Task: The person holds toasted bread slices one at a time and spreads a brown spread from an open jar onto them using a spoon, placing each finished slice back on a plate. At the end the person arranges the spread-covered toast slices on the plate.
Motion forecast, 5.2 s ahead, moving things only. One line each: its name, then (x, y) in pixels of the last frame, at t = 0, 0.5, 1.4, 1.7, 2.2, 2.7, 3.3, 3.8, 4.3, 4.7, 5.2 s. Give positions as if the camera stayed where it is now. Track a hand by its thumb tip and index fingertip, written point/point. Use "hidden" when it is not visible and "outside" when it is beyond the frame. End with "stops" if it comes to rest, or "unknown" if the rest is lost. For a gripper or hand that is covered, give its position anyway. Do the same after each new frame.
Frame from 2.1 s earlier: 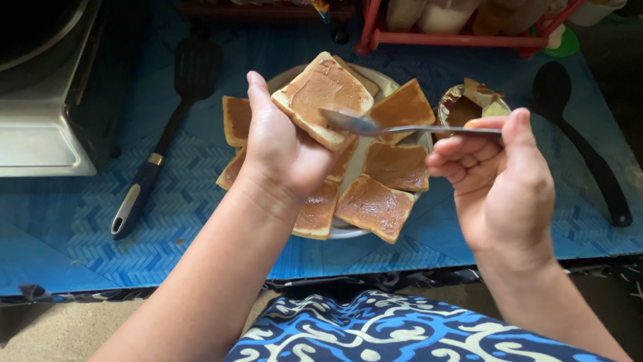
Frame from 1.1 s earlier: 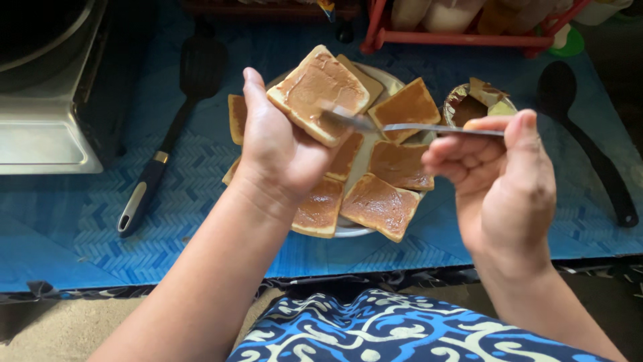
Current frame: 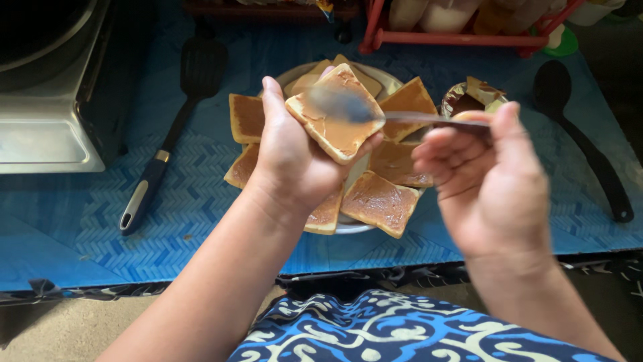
metal spoon: (412, 118) (443, 110) (460, 113) (462, 110) (448, 92) (435, 84) (479, 61) (483, 82) (450, 119) (449, 124) (463, 114)
square toast slice with brown spread: (336, 113) (331, 110) (319, 107) (327, 112) (362, 141) (371, 146) (341, 120) (336, 115) (318, 103) (307, 114) (306, 111)
left hand: (265, 80)/(348, 72) (259, 77)/(344, 67) (244, 75)/(337, 64) (256, 72)/(351, 66) (336, 96)/(393, 98) (349, 104)/(410, 117) (321, 84)/(377, 86) (314, 84)/(363, 81) (259, 63)/(348, 63) (251, 82)/(333, 74) (241, 82)/(326, 72)
right hand: (524, 105)/(476, 117) (530, 118)/(498, 130) (568, 115)/(528, 122) (584, 110)/(540, 116) (569, 80)/(521, 96) (567, 70)/(522, 86) (592, 74)/(545, 86) (600, 91)/(555, 99) (548, 111)/(514, 123) (549, 114)/(515, 128) (560, 105)/(522, 120)

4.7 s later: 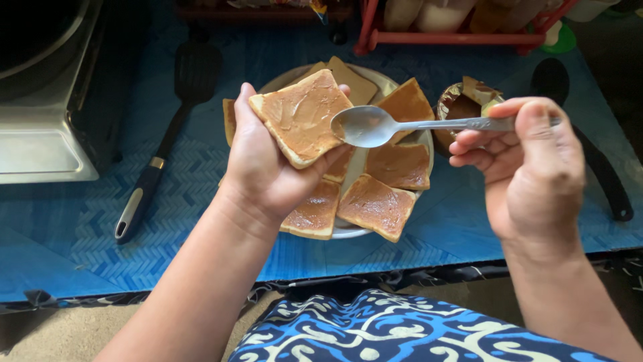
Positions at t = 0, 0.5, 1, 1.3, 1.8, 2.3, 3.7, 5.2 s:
metal spoon: (444, 124) (458, 114) (464, 112) (449, 117) (483, 94) (452, 118) (434, 121) (444, 94)
square toast slice with brown spread: (302, 117) (301, 114) (294, 117) (295, 116) (307, 119) (328, 139) (321, 125) (317, 133)
left hand: (245, 86)/(327, 76) (236, 86)/(320, 74) (228, 87)/(314, 73) (228, 86)/(317, 74) (240, 85)/(327, 78) (258, 97)/(345, 87) (253, 86)/(340, 77) (251, 98)/(333, 90)
right hand: (544, 112)/(510, 126) (554, 103)/(517, 119) (559, 103)/(521, 120) (544, 107)/(508, 119) (582, 98)/(539, 114) (581, 109)/(532, 129) (548, 121)/(507, 125) (529, 93)/(492, 101)

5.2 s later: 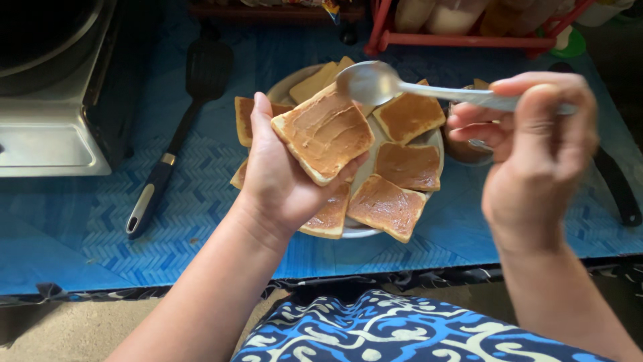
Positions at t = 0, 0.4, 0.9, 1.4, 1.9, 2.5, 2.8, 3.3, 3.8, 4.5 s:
metal spoon: (452, 95) (476, 99) (436, 110) (407, 138) (412, 115) (445, 139) (471, 123) (478, 75) (586, 108) (544, 110)
square toast slice with brown spread: (323, 133) (317, 117) (330, 118) (316, 105) (317, 103) (331, 109) (353, 107) (353, 124) (287, 103) (245, 75)
left hand: (258, 96)/(339, 89) (250, 86)/(336, 77) (261, 82)/(348, 74) (244, 79)/(331, 65) (245, 77)/(332, 62) (256, 79)/(343, 70) (306, 81)/(357, 81) (318, 97)/(360, 94) (221, 74)/(299, 75) (166, 62)/(250, 61)
right hand: (539, 95)/(501, 103) (575, 101)/(531, 114) (545, 103)/(503, 116) (526, 125)/(477, 141) (533, 113)/(481, 129) (546, 113)/(505, 135) (578, 88)/(540, 113) (599, 66)/(558, 81) outside/(632, 133) (534, 158)/(524, 142)

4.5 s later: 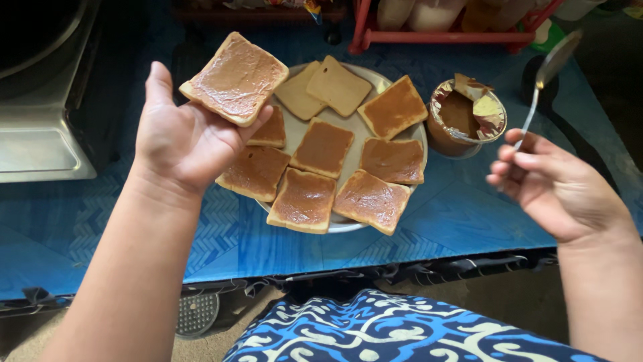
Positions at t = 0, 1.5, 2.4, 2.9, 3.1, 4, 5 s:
metal spoon: (532, 106) (310, 44) (367, 36) (426, 27) (456, 60) (515, 123) (534, 106)
square toast slice with brown spread: (234, 78) (220, 96) (334, 79) stops
toast slice with a small hole: (339, 86) (337, 87) (460, 55) (367, 110) (341, 123) (309, 121) (308, 120)
left hand: (154, 67)/(238, 64) (164, 68)/(226, 78) (305, 47)/(324, 63) (311, 71)/(381, 82) (278, 90)/(357, 90) (253, 93)/(322, 83) (253, 93)/(324, 86)
right hand: (524, 153)/(514, 138) (327, 71)/(329, 50) (503, 24)/(507, 30) (401, 69)/(399, 68) (512, 43)/(498, 50) (553, 119)/(537, 104) (632, 85)/(589, 95)

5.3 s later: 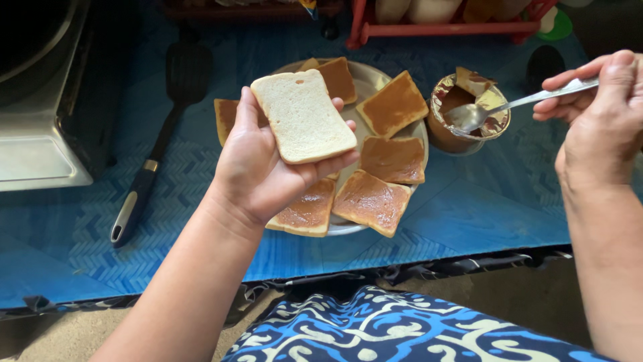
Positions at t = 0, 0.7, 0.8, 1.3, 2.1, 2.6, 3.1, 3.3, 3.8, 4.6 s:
metal spoon: (532, 99) (594, 58) (602, 31) (455, 91) (473, 71) (468, 81) (442, 105) (436, 109) (421, 112) (418, 112)
toast slice with a small hole: (302, 116) (322, 117) (334, 114) (371, 124) (356, 122) (341, 113) (343, 123) (344, 124) (346, 128) (330, 119)
left hand: (247, 90)/(318, 81) (265, 85)/(341, 85) (277, 82)/(353, 84) (312, 76)/(391, 84) (292, 81)/(373, 84) (283, 84)/(348, 67) (289, 89)/(340, 73) (292, 91)/(338, 75) (300, 93)/(341, 81) (275, 84)/(343, 83)
right hand: (623, 73)/(581, 88) outside outside/(642, 56) (531, 42)/(502, 61) (522, 49)/(507, 57) (586, 77)/(544, 74) (547, 105)/(507, 101) (540, 106)/(501, 103) (534, 103)/(492, 103) (528, 65)/(490, 85)

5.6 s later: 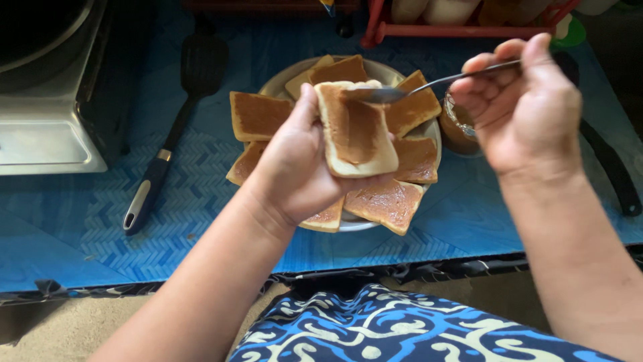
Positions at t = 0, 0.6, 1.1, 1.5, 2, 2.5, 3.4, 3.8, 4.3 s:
metal spoon: (440, 80) (452, 68) (450, 93) (461, 97) (481, 85) (474, 100) (457, 64) (423, 114) (450, 111)
toast slice with a small hole: (356, 129) (347, 114) (332, 101) (316, 99) (318, 94) (323, 96) (339, 96) (337, 95) (322, 86)
left hand: (303, 87)/(370, 92) (292, 74)/(363, 76) (276, 72)/(345, 66) (264, 73)/(330, 67) (264, 67)/(333, 60) (275, 67)/(342, 60) (286, 67)/(354, 58) (290, 64)/(355, 59) (273, 61)/(338, 50)
right hand: (548, 44)/(506, 60) (568, 29)/(522, 51) (559, 50)/(525, 68) (555, 51)/(535, 64) (578, 63)/(543, 74) (591, 81)/(539, 80) (593, 51)/(539, 71) (548, 75)/(505, 102) (573, 94)/(526, 112)

